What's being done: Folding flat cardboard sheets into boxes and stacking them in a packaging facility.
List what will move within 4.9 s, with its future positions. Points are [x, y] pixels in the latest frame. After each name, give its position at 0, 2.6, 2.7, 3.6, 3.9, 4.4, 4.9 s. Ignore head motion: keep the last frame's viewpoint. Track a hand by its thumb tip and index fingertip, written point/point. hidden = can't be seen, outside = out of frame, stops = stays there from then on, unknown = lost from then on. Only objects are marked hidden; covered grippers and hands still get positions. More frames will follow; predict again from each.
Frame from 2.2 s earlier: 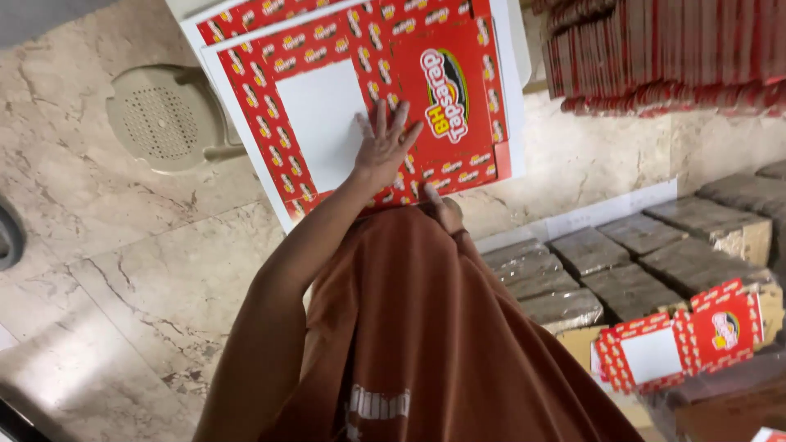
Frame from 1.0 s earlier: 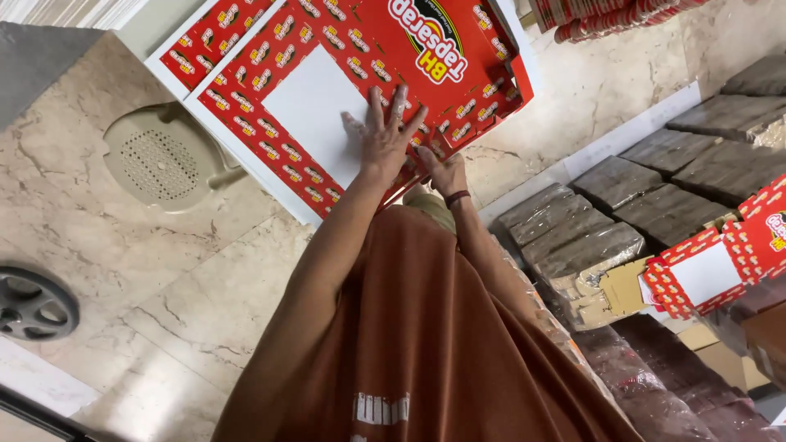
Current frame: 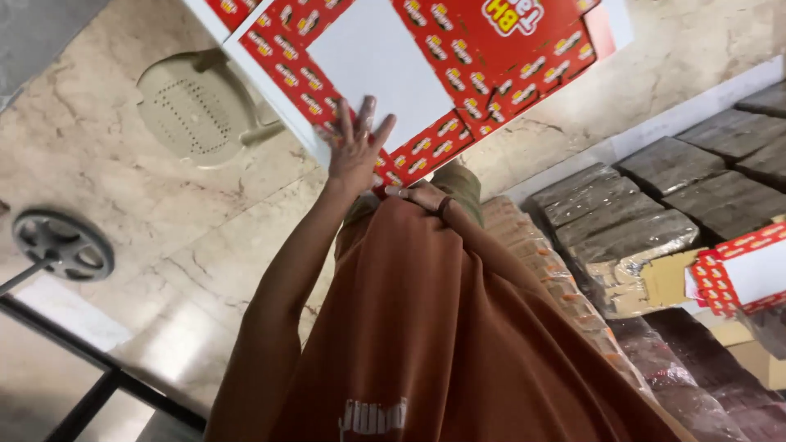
bunch of red printed cardboard box blanks: [418, 43] hidden hidden [360, 47] outside outside [383, 34]
right hand: [397, 203]/[395, 190] [657, 76]/[593, 94] [604, 119]/[559, 128] [554, 54]/[548, 55] [540, 8]/[561, 28] [563, 7]/[554, 28] [556, 37]/[553, 56]

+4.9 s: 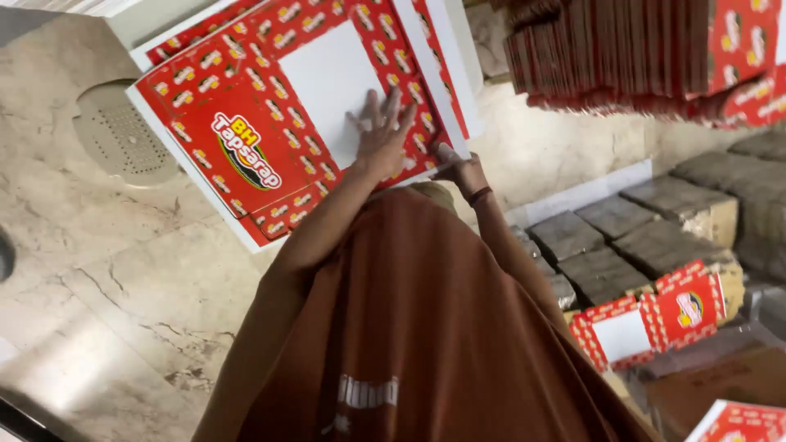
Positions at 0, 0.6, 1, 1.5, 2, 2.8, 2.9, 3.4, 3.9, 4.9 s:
bunch of white-edged cardboard offcut frames: hidden hidden hidden hidden hidden hidden hidden [291, 120] [303, 122] [306, 135]
left hand: [404, 157]/[412, 104] [411, 148]/[417, 98] [387, 137]/[410, 94] [409, 135]/[386, 62] [338, 176]/[343, 130] [325, 178]/[326, 129] [321, 175]/[321, 131] [236, 197]/[220, 191] [234, 201]/[214, 200] [207, 204]/[183, 199]
right hand: [435, 142]/[438, 153] [420, 148]/[439, 169] [432, 133]/[432, 139] [413, 150]/[413, 156] [420, 158]/[413, 181] [329, 209]/[326, 215] [332, 207]/[331, 224] [415, 138]/[424, 134] [436, 104]/[452, 88] [440, 112]/[462, 99]

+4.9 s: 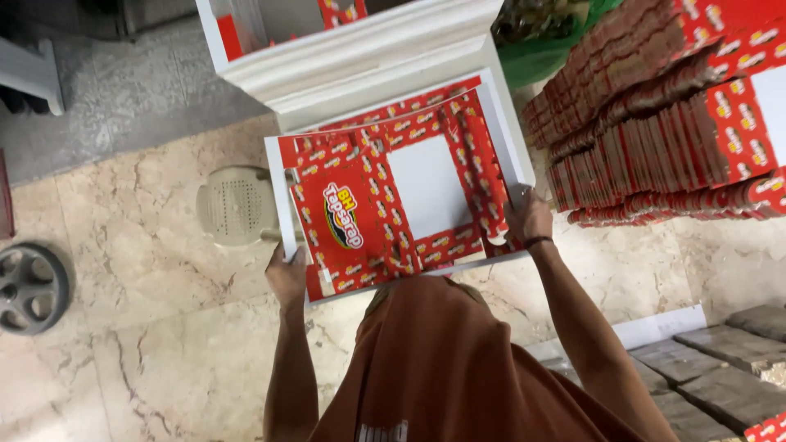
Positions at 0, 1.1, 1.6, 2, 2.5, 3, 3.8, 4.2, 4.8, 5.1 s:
bunch of red printed cardboard box blanks: [391, 203] [391, 203] [391, 203] [391, 203] [391, 203] [389, 200] outside outside outside [757, 46]
bunch of white-edged cardboard offcut frames: [399, 196] outside outside outside outside stops
left hand: [303, 242]/[285, 234] outside outside [235, 62]/[252, 52] [309, 206]/[271, 204] [307, 232]/[300, 221] outside outside outside [569, 49]/[562, 14]
right hand: [505, 199]/[522, 193] outside outside outside [492, 155]/[517, 142] [462, 190]/[474, 189] outside outside outside outside

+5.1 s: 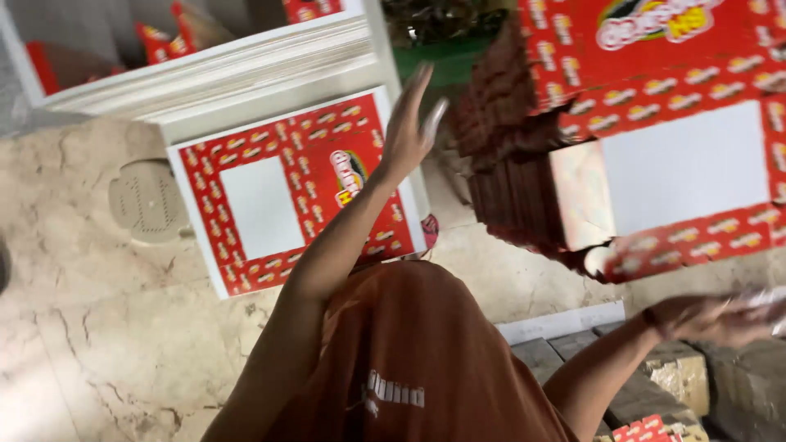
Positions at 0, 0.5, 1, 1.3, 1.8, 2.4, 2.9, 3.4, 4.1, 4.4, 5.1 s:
bunch of red printed cardboard sheets: [295, 190] [307, 197] [311, 189] [303, 192] [272, 202] [287, 208] [283, 212] [285, 203] [292, 214] [293, 222] [300, 210]
left hand: [440, 108]/[427, 73] [236, 252]/[213, 250] [216, 256]/[203, 244] [209, 256]/[198, 246] [217, 253]/[197, 247] [205, 270]/[195, 259] [347, 260]/[354, 222] [397, 227]/[406, 208] [356, 187]/[365, 149] [365, 206]/[380, 173] [372, 199]/[375, 159]
right hand: [760, 285]/outside [421, 233]/[432, 231] [431, 225]/[449, 225] [424, 227]/[447, 227] [341, 228]/[386, 226] [386, 259]/[398, 261] [385, 237]/[400, 244] [369, 231]/[386, 255] [386, 168]/[407, 183] [375, 167]/[396, 185] [351, 140]/[376, 131]

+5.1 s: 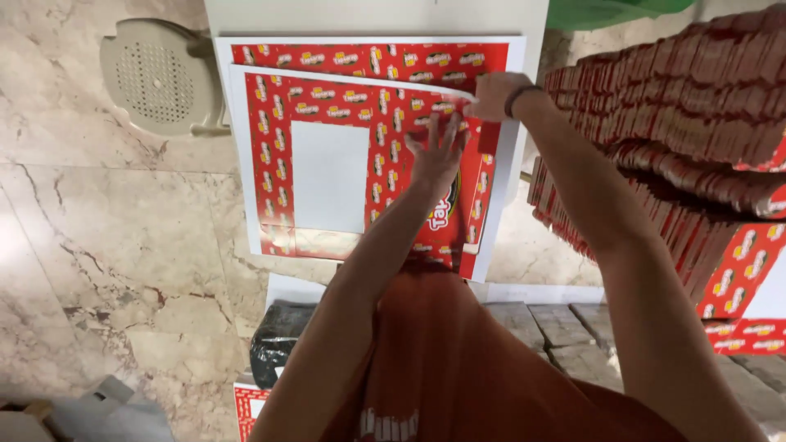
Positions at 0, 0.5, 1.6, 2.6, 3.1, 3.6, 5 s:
bunch of red printed cardboard sheets: [366, 172] [367, 176] [387, 180] [386, 170] [384, 177] [375, 186] [381, 186]
left hand: [447, 177]/[465, 132] [433, 174]/[470, 131] [397, 240]/[434, 211] [366, 225]/[415, 223] [355, 230]/[401, 226] [292, 239]/[336, 218] [271, 162]/[274, 131]
right hand: [455, 112]/[486, 106] [504, 110]/[523, 97] [406, 249]/[391, 262] [395, 237]/[386, 253] [391, 256]/[384, 262] [295, 268]/[290, 274] [325, 278]/[332, 272]

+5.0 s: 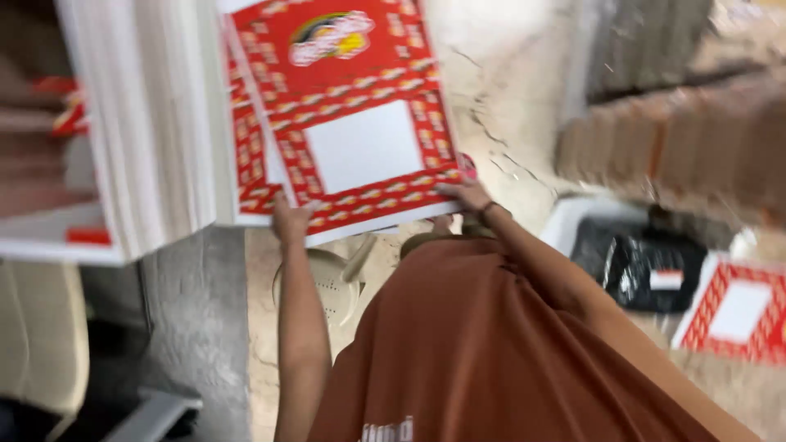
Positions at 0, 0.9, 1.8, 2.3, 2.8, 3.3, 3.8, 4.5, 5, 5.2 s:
bunch of red printed cardboard sheets: [344, 104] [373, 135] [299, 114] [305, 106] [301, 100] [293, 91] [301, 101] [305, 109] [301, 115] [306, 118]
left hand: [316, 209]/[290, 197] [501, 166]/[508, 167] [397, 25]/[346, 5] [399, 35]/[337, 9] [392, 26]/[326, 3] [383, 10]/outside [366, 116]/[342, 71] [363, 130]/[335, 82] [370, 126]/[332, 81] [357, 130]/[331, 94]
right hand: [430, 187]/[439, 183] [498, 124]/[502, 126] [399, 5]/outside [390, 15]/[411, 14] [406, 0]/[417, 8] outside [386, 57]/[391, 67] [382, 89]/[397, 110] [374, 123]/[404, 136] [379, 126]/[404, 146]

